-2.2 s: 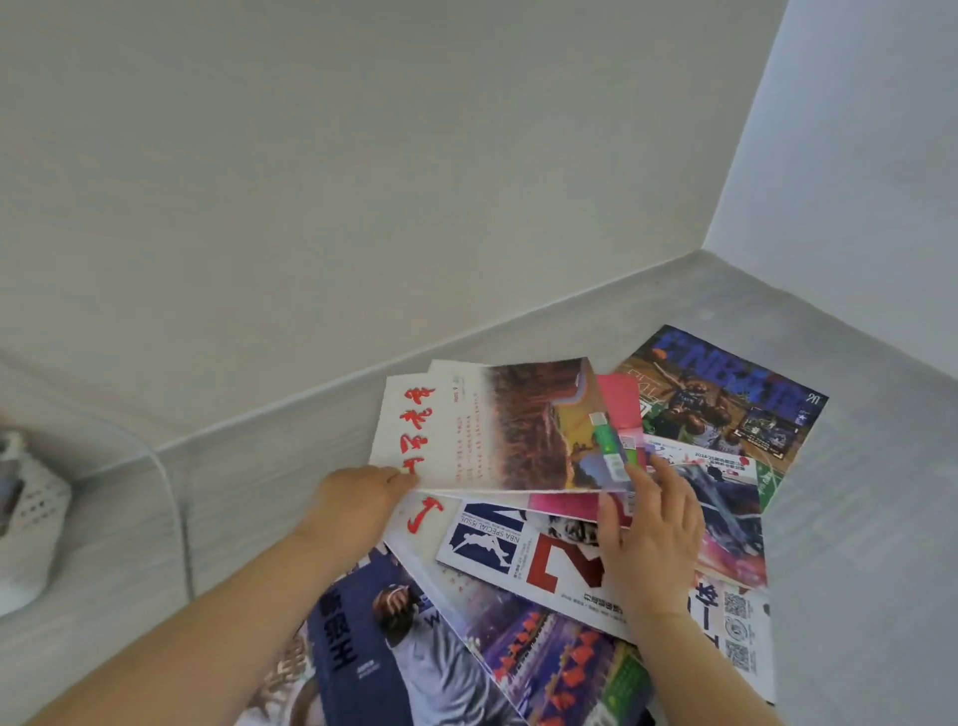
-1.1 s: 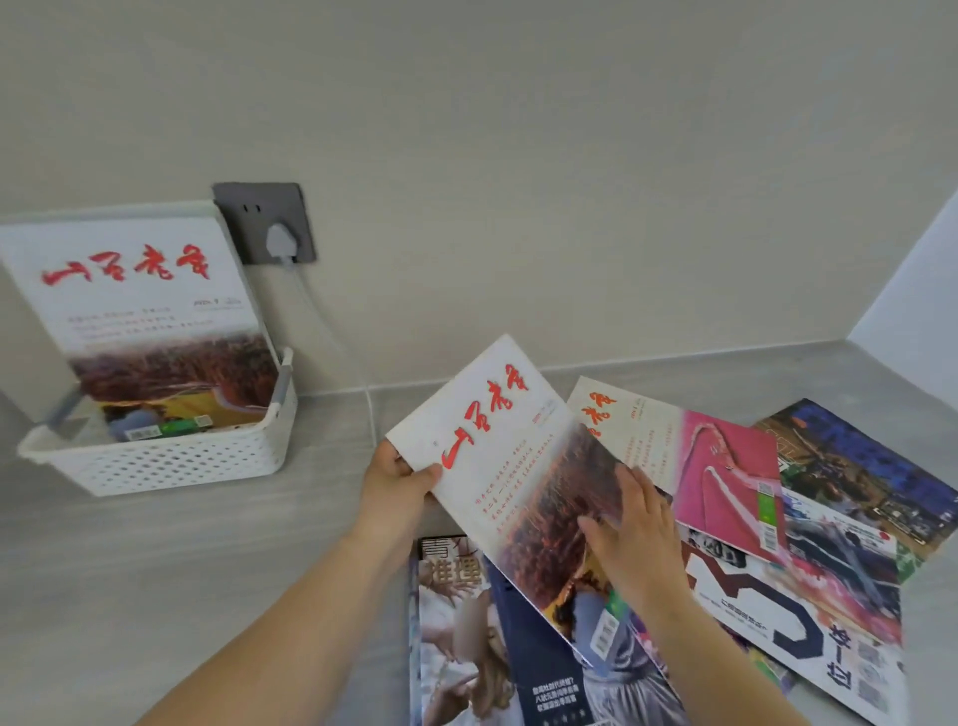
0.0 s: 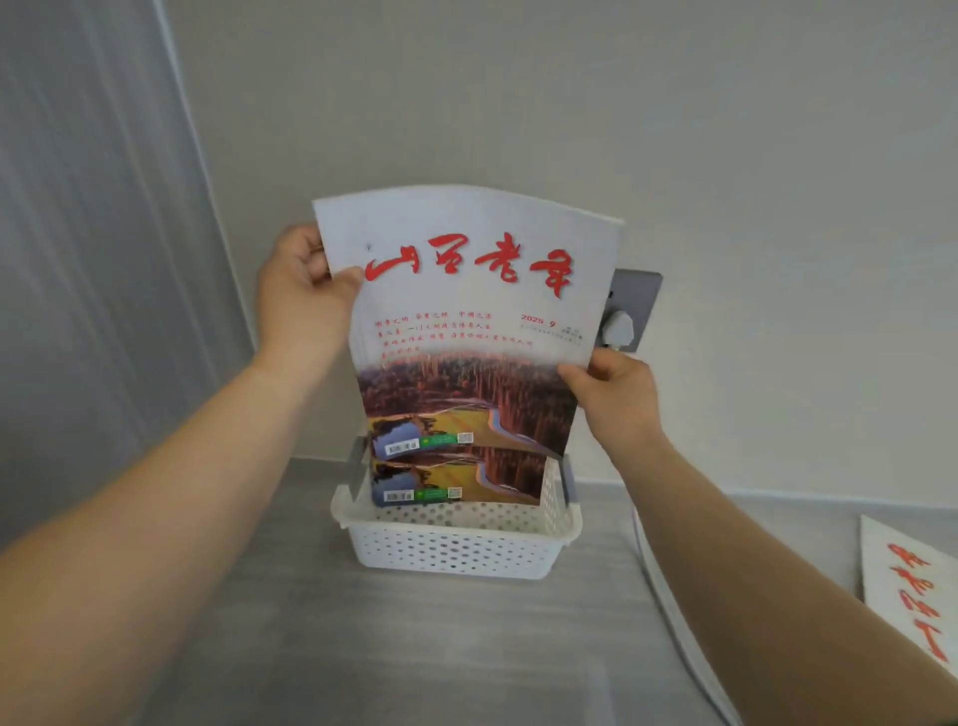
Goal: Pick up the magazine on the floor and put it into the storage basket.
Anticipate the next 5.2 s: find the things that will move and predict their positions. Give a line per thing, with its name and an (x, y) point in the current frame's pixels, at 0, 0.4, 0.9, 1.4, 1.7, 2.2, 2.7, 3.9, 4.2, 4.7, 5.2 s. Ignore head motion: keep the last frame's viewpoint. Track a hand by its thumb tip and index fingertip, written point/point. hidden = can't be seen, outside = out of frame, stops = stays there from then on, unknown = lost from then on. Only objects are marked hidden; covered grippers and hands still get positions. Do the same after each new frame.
white magazine with autumn forest cover: (467, 332) (471, 414) (473, 406) (476, 393) (467, 398) (428, 395) stops
white and pink magazine: (916, 591) (916, 591) (916, 591) (916, 591) (916, 591) (916, 591) (916, 591) (867, 618) (818, 573) (623, 497) (492, 335)
left hand: (357, 264)/(359, 238) (378, 342)/(376, 314) (381, 371)/(382, 363) (387, 374)/(380, 359) (387, 399)/(369, 376) (662, 653)/(695, 692) outside outside outside (661, 504)/(696, 478) (361, 312)/(368, 261)
right hand: (562, 362)/(554, 357) (540, 424)/(534, 419) (535, 422)/(536, 397) (537, 419)/(543, 389) (560, 444)/(579, 411) (868, 706)/(840, 673) outside outside outside (867, 595)/(873, 583) (633, 400)/(621, 389)

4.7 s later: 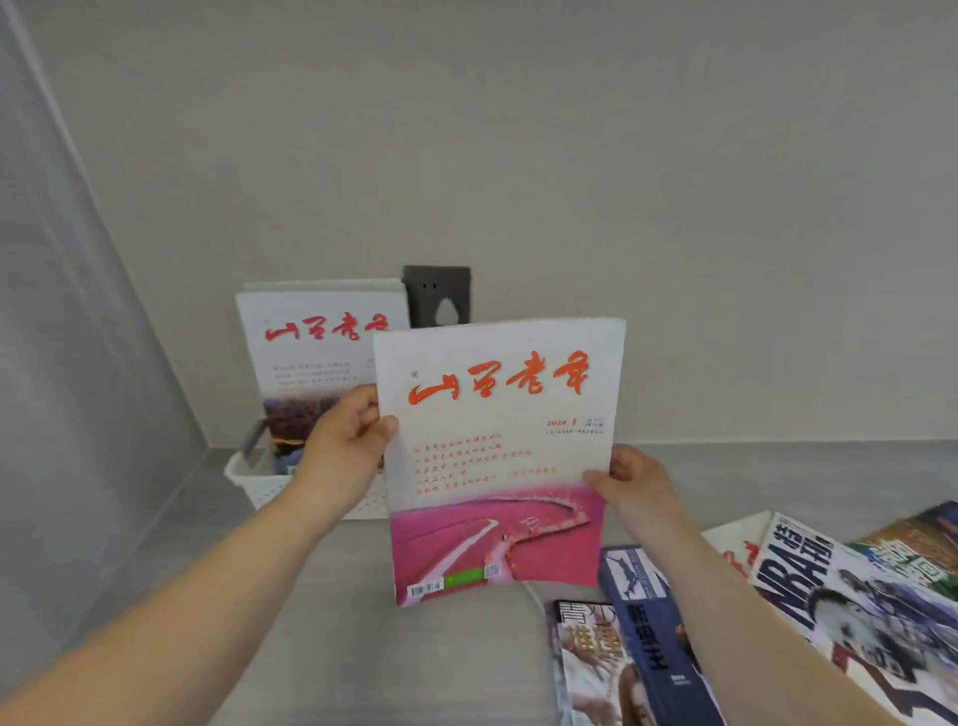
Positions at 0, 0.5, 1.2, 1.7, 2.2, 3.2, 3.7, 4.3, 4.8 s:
white and pink magazine: (498, 457) (389, 333) (406, 413) (409, 404) (405, 402) (316, 389) stops
white NBA magazine with large 3: (868, 621) (868, 621) (868, 621) (868, 621) (868, 621) (868, 621) (868, 621) (932, 681) (859, 584)
left hand: (393, 412)/(412, 392) (201, 307)/(203, 272) (253, 365)/(259, 343) (273, 374)/(272, 357) (264, 373)/(269, 363) (574, 617)/(596, 627) (770, 635)/(735, 569) (797, 625)/(790, 622) (754, 526)/(782, 527)
right hand: (586, 477)/(580, 465) (418, 356)/(415, 351) (415, 404)/(405, 398) (400, 403)/(413, 362) (395, 405)/(418, 357) (827, 683)/(842, 658) (923, 719)/(926, 684) (924, 721)/(916, 680) (922, 590)/outside

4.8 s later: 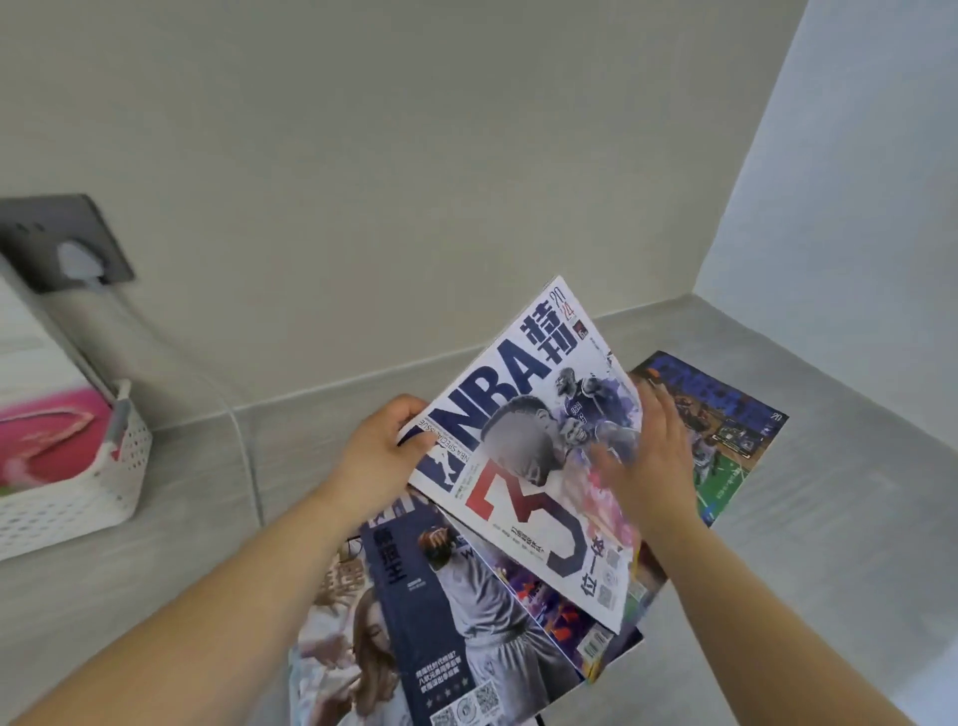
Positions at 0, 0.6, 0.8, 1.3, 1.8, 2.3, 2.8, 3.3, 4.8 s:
white NBA magazine with large 3: (536, 449) (98, 423) outside outside outside (5, 393) (5, 384) outside outside
white magazine with purple parade cover: (557, 611) (557, 611) (557, 611) (557, 611) (557, 611) (557, 611) (557, 611) (557, 611) (556, 529)
left hand: (433, 427)/(441, 423) outside outside outside outside outside outside outside (465, 504)/(458, 485)
right hand: (584, 438)/(625, 385) (231, 381)/(248, 413) (85, 350)/(98, 388) outside (42, 393)/(31, 408) (46, 378)/(38, 339) (32, 374)/(53, 327) (149, 476)/(153, 449) (577, 567)/(600, 522)

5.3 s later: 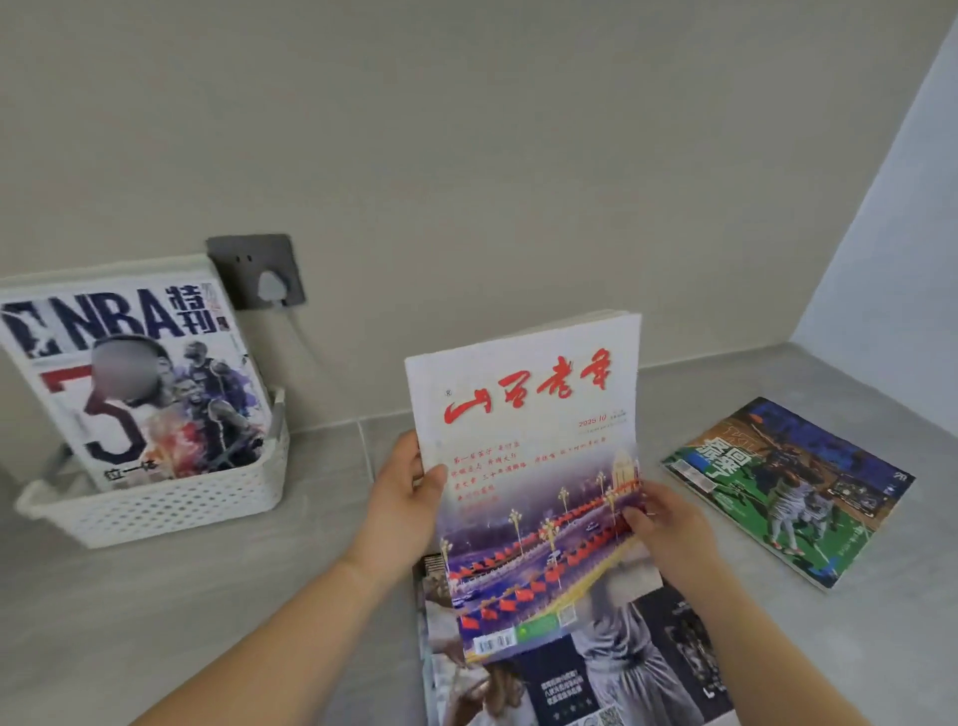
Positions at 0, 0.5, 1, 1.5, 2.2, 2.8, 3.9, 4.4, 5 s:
white magazine with purple parade cover: (536, 486) (235, 360) (139, 356) (204, 389) (212, 387) (185, 381) stops
dark blue NBA Wolves magazine: (621, 659) (621, 659) (621, 659) (621, 659) (621, 659) (621, 659) (598, 602) (592, 573) (329, 426)
left hand: (442, 459)/(449, 434) (59, 367)/(65, 354) outside (33, 388)/outside (89, 390)/(67, 365) (228, 593)/(233, 589) (540, 582)/(519, 568) (531, 551)/(534, 523) (236, 440)/(236, 408)
right hand: (626, 516)/(621, 485) (338, 413)/(326, 410) (221, 381)/(208, 377) (241, 388)/(266, 366) (233, 384)/(248, 352) (467, 577)/(475, 548) (644, 630)/(668, 590) (641, 618)/(688, 576) (429, 503)/(416, 482)

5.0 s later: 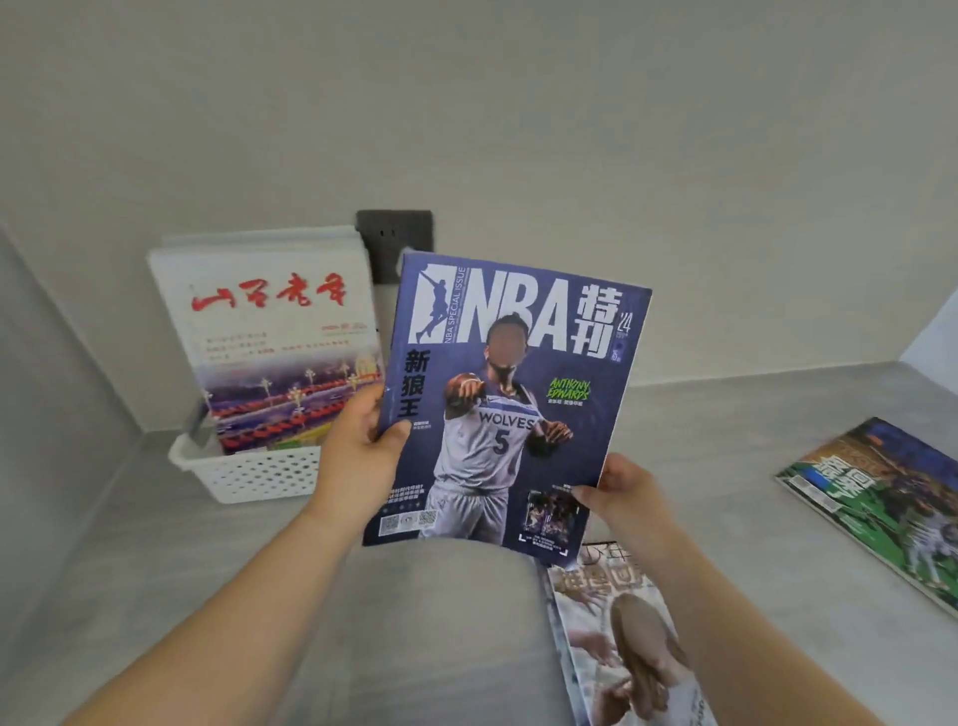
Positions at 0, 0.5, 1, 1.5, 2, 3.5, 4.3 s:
dark blue NBA Wolves magazine: (501, 412) (296, 312) (279, 345) (302, 361) (294, 354) (361, 304) (361, 304)
magazine with woman, hands and chains cover: (629, 644) hidden hidden hidden hidden (670, 689) (547, 503)
left hand: (407, 416)/(419, 385) (180, 340)/(172, 310) (186, 373)/(180, 348) (201, 372)/(166, 345) (227, 352)/(203, 324) (620, 649)/(632, 631) (475, 507)/(479, 463)
right hand: (573, 497)/(569, 475) (393, 364)/(393, 356) (369, 375)/(363, 372) (381, 385)/(387, 358) (336, 364)/(363, 327) (710, 660)/(733, 613) (629, 561)/(619, 543)

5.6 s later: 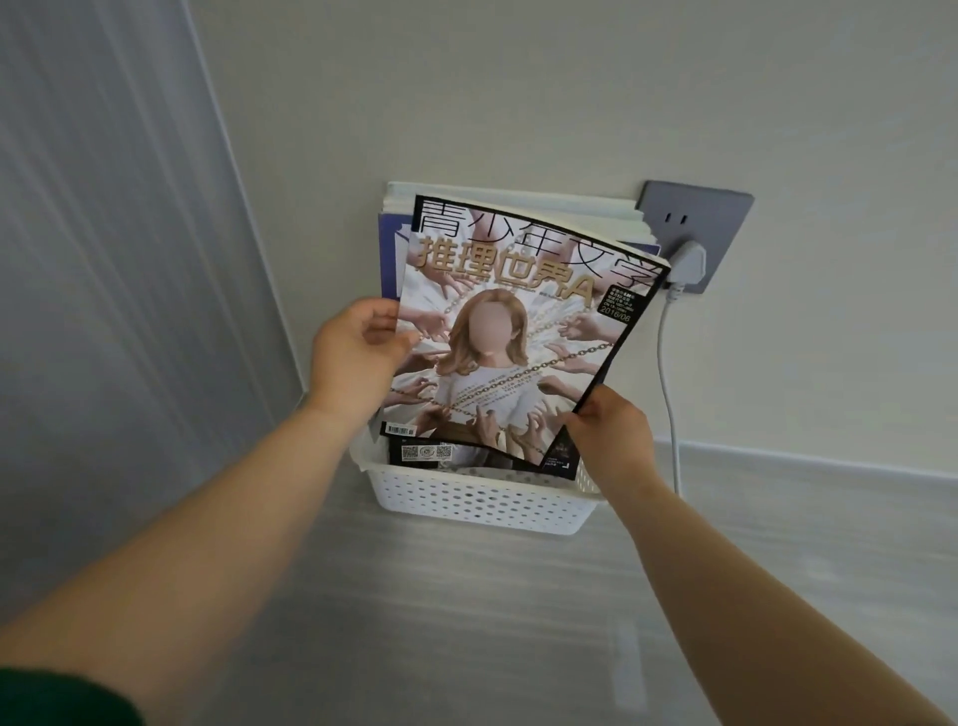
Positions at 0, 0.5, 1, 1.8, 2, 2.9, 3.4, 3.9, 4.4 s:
magazine with woman, hands and chains cover: (501, 337) (469, 367) (480, 370) (464, 361) (464, 361) (464, 361) (464, 361) (464, 361) hidden
English learning magazine with pink title: outside outside outside outside outside outside (535, 334) (482, 377) (488, 370)
left hand: (415, 331)/(429, 318) (390, 365)/(389, 355) (402, 379)/(424, 359) outside outside (776, 671)/(879, 672) (402, 316)/(405, 285) (392, 369)/(390, 360) (422, 340)/(404, 310)
right hand: (562, 418)/(559, 412) (543, 420)/(553, 421) (570, 414)/(571, 388) outside outside outside (639, 386)/(629, 395) (569, 415)/(558, 419) (552, 399)/(567, 367)

